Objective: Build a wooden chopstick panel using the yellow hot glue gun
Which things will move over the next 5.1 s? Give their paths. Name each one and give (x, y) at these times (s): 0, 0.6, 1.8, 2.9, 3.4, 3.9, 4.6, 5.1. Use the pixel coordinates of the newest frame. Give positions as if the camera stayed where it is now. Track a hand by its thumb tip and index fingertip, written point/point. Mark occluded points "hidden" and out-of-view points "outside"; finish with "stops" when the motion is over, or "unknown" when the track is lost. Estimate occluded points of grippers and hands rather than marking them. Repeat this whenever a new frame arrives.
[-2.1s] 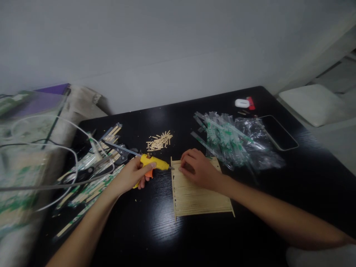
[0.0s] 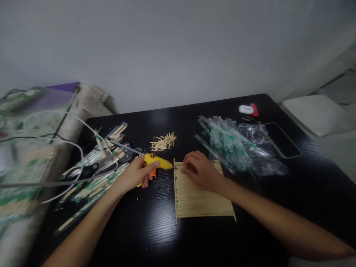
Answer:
white cable: (61, 183) (61, 183) (61, 183) (31, 196) (32, 192) (70, 248) (77, 227) (77, 227)
left hand: (161, 163)/(153, 172) (162, 166)/(155, 172) (162, 169)/(156, 172) (166, 164)/(163, 169) unknown
right hand: (182, 169)/(187, 169) (184, 167)/(186, 168) (196, 167)/(183, 167) (97, 183)/(105, 180) (79, 177)/(87, 181) outside (184, 166)/(180, 165) (187, 167)/(184, 160)

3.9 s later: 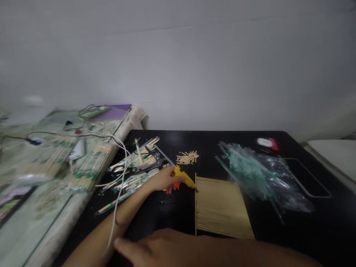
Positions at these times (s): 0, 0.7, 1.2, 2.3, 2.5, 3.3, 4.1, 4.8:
yellow hot glue gun: (181, 176) (181, 172) (179, 169) stops
white cable: (114, 222) (130, 198) stops
left hand: (186, 180)/(179, 181) (185, 172)/(177, 176) (184, 169)/(177, 172) stops
right hand: outside/(113, 250) (206, 181)/(202, 179) (208, 183)/(205, 176) stops

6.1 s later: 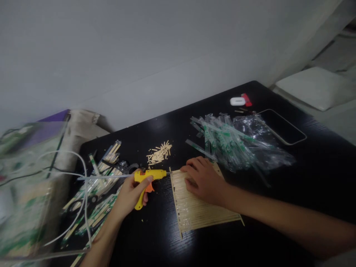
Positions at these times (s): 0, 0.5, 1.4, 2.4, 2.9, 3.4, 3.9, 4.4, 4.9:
yellow hot glue gun: (147, 177) (147, 176) (149, 178) (152, 183) (152, 182) (154, 185) (155, 188) stops
left hand: (153, 176)/(147, 184) (154, 175)/(149, 187) (156, 177)/(151, 190) (156, 183)/(151, 194) (157, 182)/(151, 195) (157, 188)/(152, 195) (158, 191)/(153, 194) (159, 191)/(156, 195) (159, 195)/(158, 196)
right hand: (188, 178)/(182, 172) (188, 178)/(182, 171) (188, 176)/(183, 170) (189, 172)/(184, 166) (190, 173)/(184, 166) (189, 172)/(184, 166) (189, 173)/(184, 166) (190, 172)/(185, 167) (191, 172)/(187, 166)

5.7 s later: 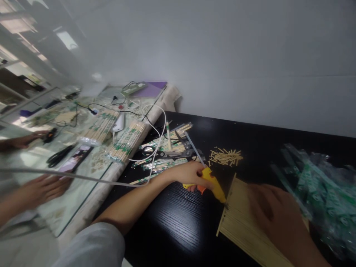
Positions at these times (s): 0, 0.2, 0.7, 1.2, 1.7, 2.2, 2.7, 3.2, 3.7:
yellow hot glue gun: (211, 183) (211, 183) (210, 181) (210, 169) (210, 176) (209, 172) (208, 171) (208, 172) (209, 174)
left hand: (213, 190)/(208, 188) (214, 190)/(207, 188) (213, 187)/(207, 188) (217, 172)/(203, 177) (216, 180)/(204, 182) (215, 177)/(202, 181) (214, 177)/(202, 181) (214, 176)/(201, 182) (214, 180)/(202, 183)

